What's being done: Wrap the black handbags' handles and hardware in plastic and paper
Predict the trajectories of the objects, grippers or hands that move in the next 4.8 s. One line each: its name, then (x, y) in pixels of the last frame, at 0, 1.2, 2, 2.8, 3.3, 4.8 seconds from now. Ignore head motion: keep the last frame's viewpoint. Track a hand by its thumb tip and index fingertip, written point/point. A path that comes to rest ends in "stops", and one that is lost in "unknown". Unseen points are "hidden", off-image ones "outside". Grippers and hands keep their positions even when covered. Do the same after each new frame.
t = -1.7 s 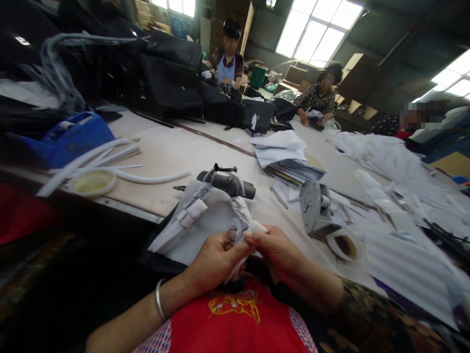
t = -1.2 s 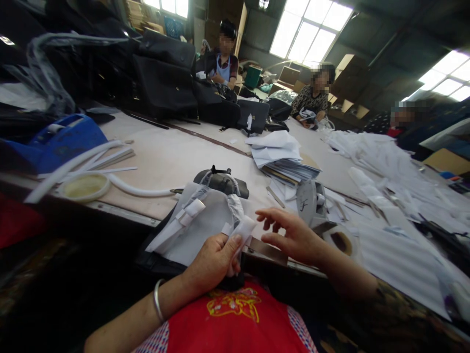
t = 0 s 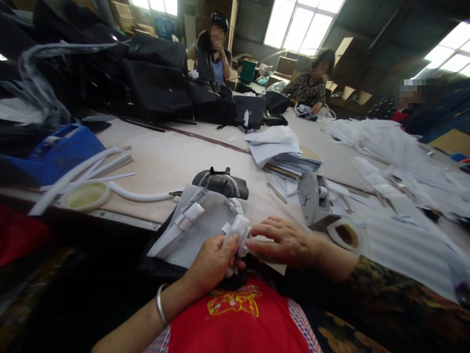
white strap wrapping strip: (238, 232) (238, 239) (231, 242) (238, 245) (232, 246) (233, 246)
left hand: (239, 233)/(238, 254) (239, 251)/(238, 257) (243, 241)/(241, 262) (246, 252)/(241, 262) (243, 245)/(244, 261) (242, 243)/(243, 264)
right hand: (262, 254)/(248, 246) (237, 239)/(244, 240) (224, 238)/(225, 241) (232, 245)/(234, 241) (226, 240)/(237, 238) (235, 246)/(239, 243)

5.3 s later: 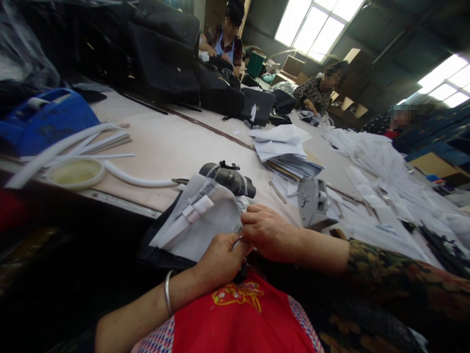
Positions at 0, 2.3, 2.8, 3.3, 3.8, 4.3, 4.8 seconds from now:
black handbag: (204, 224) (228, 210) (218, 226) (209, 221) (211, 223) (222, 224) (229, 222)
white strap wrapping strip: (241, 240) (258, 226) (259, 231) (256, 232) (256, 233) (257, 228) (257, 225)
left hand: (252, 240)/(249, 258) (267, 235)/(255, 241) (262, 237)/(261, 239) (254, 240)/(255, 238) (257, 241)/(258, 237) (262, 236)/(256, 252) (252, 232)/(255, 256)
right hand: (242, 243)/(250, 244) (335, 228)/(331, 228) (268, 239)/(269, 251) (252, 231)/(262, 246) (259, 243)/(257, 247) (264, 237)/(262, 242) (264, 234)/(257, 239)

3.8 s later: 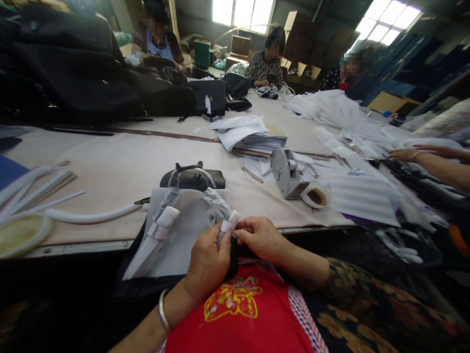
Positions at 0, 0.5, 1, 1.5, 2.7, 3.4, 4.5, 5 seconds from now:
black handbag: (178, 233) (184, 232) (190, 228) (190, 228) (192, 231) (194, 234) (234, 217) (233, 213)
white strap wrapping strip: (229, 226) (225, 221) (224, 219) (228, 216) (228, 224) (224, 221) hidden hidden
left hand: (230, 232)/(233, 228) (228, 228)/(231, 244) (218, 228)/(228, 249) (231, 223)/(236, 236) (165, 226)/(156, 204) (162, 238)/(148, 220) (184, 218)/(211, 208) (211, 280)/(211, 274)
right hand: (234, 234)/(234, 237) (233, 227)/(234, 233) (230, 225)/(228, 231) (229, 221)/(230, 225) (235, 228)/(234, 230) (235, 240)/(230, 255) (308, 195)/(281, 152) outside

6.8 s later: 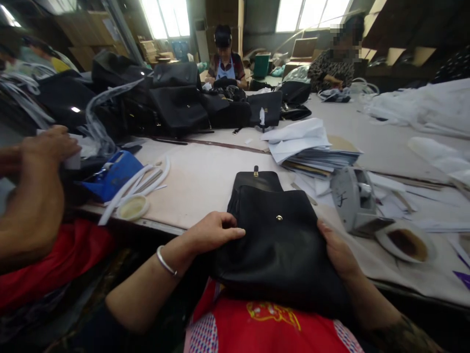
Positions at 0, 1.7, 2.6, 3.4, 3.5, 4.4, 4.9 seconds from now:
black handbag: (278, 240) (264, 255) (260, 238) (255, 241) (256, 240) (257, 242) (255, 228)
left hand: (243, 231)/(237, 233) (233, 278)/(222, 266) (240, 248)/(237, 236) (235, 200)/(230, 209) (235, 199)/(230, 208) (282, 247)/(279, 220) (270, 250)/(277, 216)
right hand: (318, 218)/(300, 217) (208, 205)/(220, 204) (308, 219)/(307, 232) (298, 204)/(300, 216) (294, 198)/(298, 210) (281, 208)/(289, 211) (274, 222)/(273, 198)

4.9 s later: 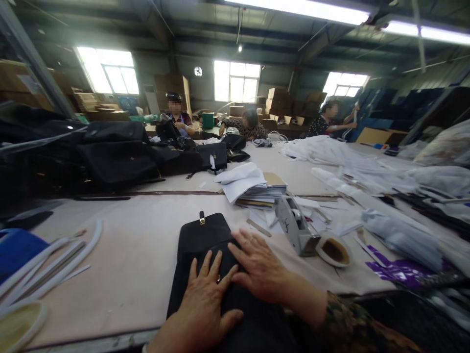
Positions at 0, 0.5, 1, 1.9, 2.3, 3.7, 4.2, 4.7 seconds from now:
black handbag: (220, 289) (223, 310) stops
white tissue paper sheet: hidden (237, 170) (235, 170) (216, 252) (220, 254) hidden hidden hidden
white tissue paper sheet: hidden hidden hidden (286, 280) (307, 303) (269, 194) (272, 192) (270, 204)
left hand: (238, 316)/(238, 266) (218, 285)/(233, 266) (217, 283)/(232, 266) (195, 259)/(187, 247) (202, 258)/(193, 249) unknown
right hand: (236, 276)/(231, 246) (250, 177)/(251, 173) (236, 186)/(234, 188) (247, 254)/(243, 230) (285, 278)/(289, 256) (276, 194)/(278, 192) (282, 190)/(283, 181) (272, 202)/(274, 198)

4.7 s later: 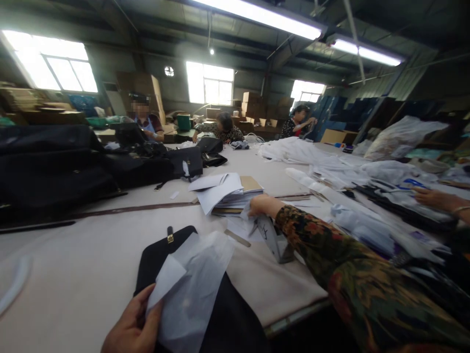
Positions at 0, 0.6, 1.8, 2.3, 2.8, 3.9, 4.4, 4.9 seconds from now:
white tissue paper sheet: hidden (171, 295) (184, 306) (183, 294) (176, 295) (194, 302) (185, 304) (176, 307)
curved white foam strip: (16, 282) (16, 282) (16, 282) (16, 282) (16, 282) (16, 282) outside (59, 265)
right hand: (250, 209)/(253, 205) (195, 333)/(172, 314) outside (170, 323)/(169, 283) (179, 313)/(173, 280) (210, 283)/(203, 258) outside (60, 269)/(63, 267)

